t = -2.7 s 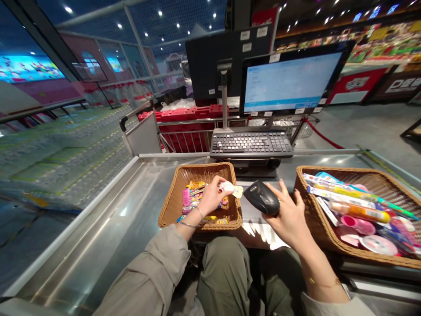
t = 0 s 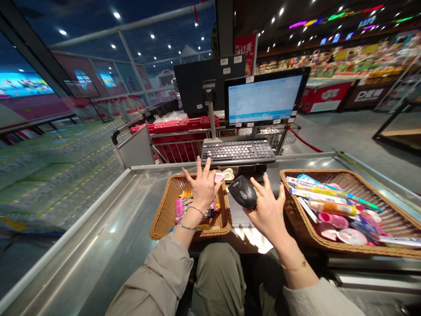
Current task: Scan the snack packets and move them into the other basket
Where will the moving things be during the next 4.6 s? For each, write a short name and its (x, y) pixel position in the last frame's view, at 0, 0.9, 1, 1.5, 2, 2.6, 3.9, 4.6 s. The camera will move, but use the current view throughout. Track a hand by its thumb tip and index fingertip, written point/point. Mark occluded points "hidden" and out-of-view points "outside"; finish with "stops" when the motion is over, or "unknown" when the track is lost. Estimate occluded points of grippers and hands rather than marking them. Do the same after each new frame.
black barcode scanner: (243, 191) (244, 192) (244, 192) (245, 191) (261, 188) (288, 188) (362, 198) (294, 183)
small white and cream snack packet: (224, 176) (225, 175) (225, 175) (227, 175) (239, 173) (262, 169) (324, 176) hidden
left hand: (222, 181)/(218, 174) (222, 180)/(219, 173) (222, 180)/(219, 173) (224, 179)/(220, 172) (235, 178)/(233, 169) (258, 175)/(253, 166) (320, 178)/(322, 166) (239, 181)/(239, 172)
right hand: (248, 201)/(246, 195) (248, 202)/(247, 197) (248, 201)/(247, 198) (250, 200)/(248, 195) (265, 200)/(263, 192) (288, 198)/(288, 184) (344, 202)/(359, 196) (292, 194)/(293, 183)

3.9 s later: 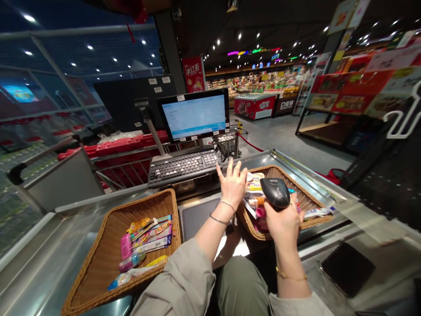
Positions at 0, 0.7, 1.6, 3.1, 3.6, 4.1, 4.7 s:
black barcode scanner: (275, 192) (228, 192) (196, 214) (197, 215) (196, 212) (197, 212) (199, 212)
yellow lollipop with white stick: (166, 235) (166, 235) (166, 235) (167, 230) (148, 217) (153, 218) (158, 223)
left hand: (249, 181)/(249, 170) (184, 200)/(184, 190) (170, 232)/(174, 222) (174, 231)/(174, 228) (158, 224)/(160, 212) (167, 221)/(163, 209) (173, 226)/(171, 210)
right hand: (264, 199)/(274, 191) (227, 203)/(228, 192) (200, 223)/(196, 214) (201, 224)/(198, 217) (199, 222)/(196, 213) (201, 222)/(197, 213) (203, 223)/(199, 213)

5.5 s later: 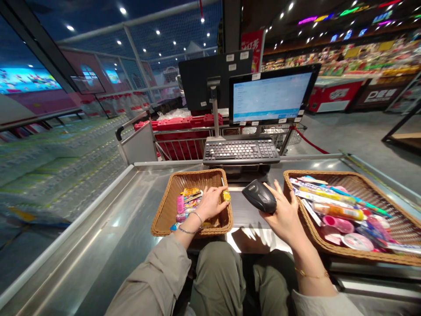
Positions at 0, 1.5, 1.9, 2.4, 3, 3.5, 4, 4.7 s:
yellow lollipop with white stick: (226, 195) (228, 185) (231, 184) (230, 183) (227, 190) (228, 188) (230, 187) (231, 187)
left hand: (228, 203)/(227, 188) (226, 192)/(230, 176) (227, 191)/(232, 176) (228, 190)/(232, 176) (226, 196)/(228, 182) (227, 195)/(226, 177) (228, 193)/(231, 179) (230, 193)/(229, 174)

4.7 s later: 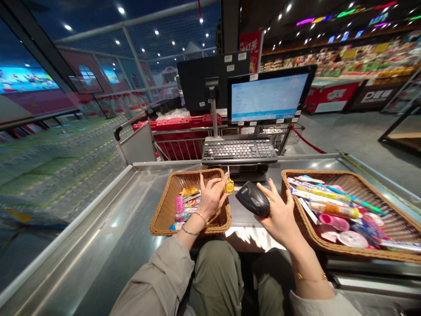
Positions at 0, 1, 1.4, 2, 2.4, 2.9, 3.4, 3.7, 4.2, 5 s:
black barcode scanner: (253, 198) (254, 199) (254, 199) (254, 199) (259, 199) (284, 198) (313, 196) (331, 196) (360, 203) (325, 197)
yellow lollipop with white stick: (230, 186) (231, 186) (231, 186) (231, 187) (235, 186) (254, 179) (276, 177) (289, 178) (308, 180) (338, 198)
left hand: (228, 193)/(227, 174) (230, 192)/(216, 172) (230, 192)/(216, 172) (230, 192)/(218, 172) (233, 192)/(222, 170) (253, 186)/(249, 162) (276, 183)/(275, 157) (294, 184)/(293, 167) (319, 187)/(316, 173) (262, 192)/(261, 178)
right hand: (260, 210)/(253, 198) (261, 210)/(254, 198) (261, 210)/(254, 198) (260, 210)/(254, 198) (266, 210)/(260, 198) (287, 210)/(285, 193) (309, 207)/(316, 189) (323, 204)/(335, 190) (343, 206)/(357, 199) (313, 204)/(324, 193)

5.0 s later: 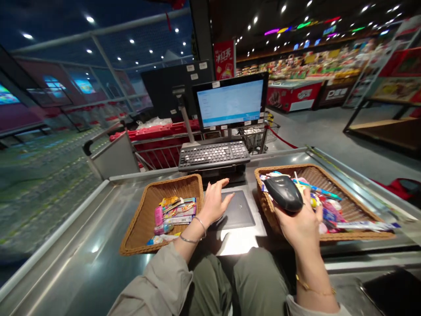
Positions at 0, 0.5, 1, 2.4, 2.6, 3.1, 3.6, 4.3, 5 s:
black barcode scanner: (284, 193) (228, 198) (212, 203) (214, 206) (214, 206) (214, 205) (218, 202) (222, 198) (223, 198)
pink and blue oval candy pack: hidden hidden (159, 231) (165, 229) (166, 231) (169, 207) (188, 192) (197, 182) (202, 177)
left hand: (232, 195)/(229, 181) (181, 201)/(180, 192) (171, 208)/(171, 200) (167, 234)/(166, 228) (166, 239)/(166, 230) (167, 213)/(169, 205) (187, 199)/(186, 188) (194, 189)/(192, 178) (202, 183)/(198, 173)
right hand: (273, 201)/(283, 189) (230, 208)/(228, 196) (215, 213)/(212, 206) (217, 216)/(214, 211) (217, 216)/(213, 210) (218, 215)/(213, 205) (221, 213)/(218, 203) (224, 208)/(223, 194) (225, 207)/(225, 199)

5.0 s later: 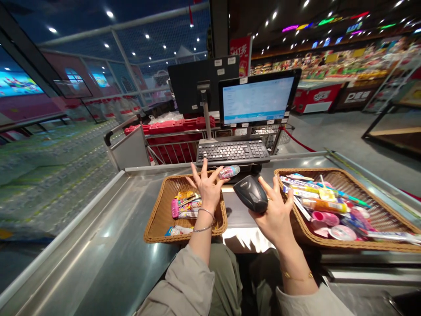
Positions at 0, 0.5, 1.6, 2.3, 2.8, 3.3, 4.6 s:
black barcode scanner: (251, 194) (252, 194) (254, 194) (253, 196) (260, 193) (290, 191) (365, 203)
pink and blue oval candy pack: (230, 172) (232, 170) (234, 170) (233, 169) (237, 168) (256, 168) (322, 178)
left hand: (225, 178)/(222, 167) (227, 177)/(224, 167) (228, 177)/(226, 166) (228, 176)/(225, 166) (232, 176)/(229, 166) (249, 176)/(247, 164) (309, 180)/(313, 168)
right hand: (252, 203)/(253, 196) (254, 203)/(255, 196) (255, 204)/(255, 193) (256, 206)/(254, 196) (261, 203)/(263, 190) (284, 199)/(292, 182) (343, 206)/(386, 202)

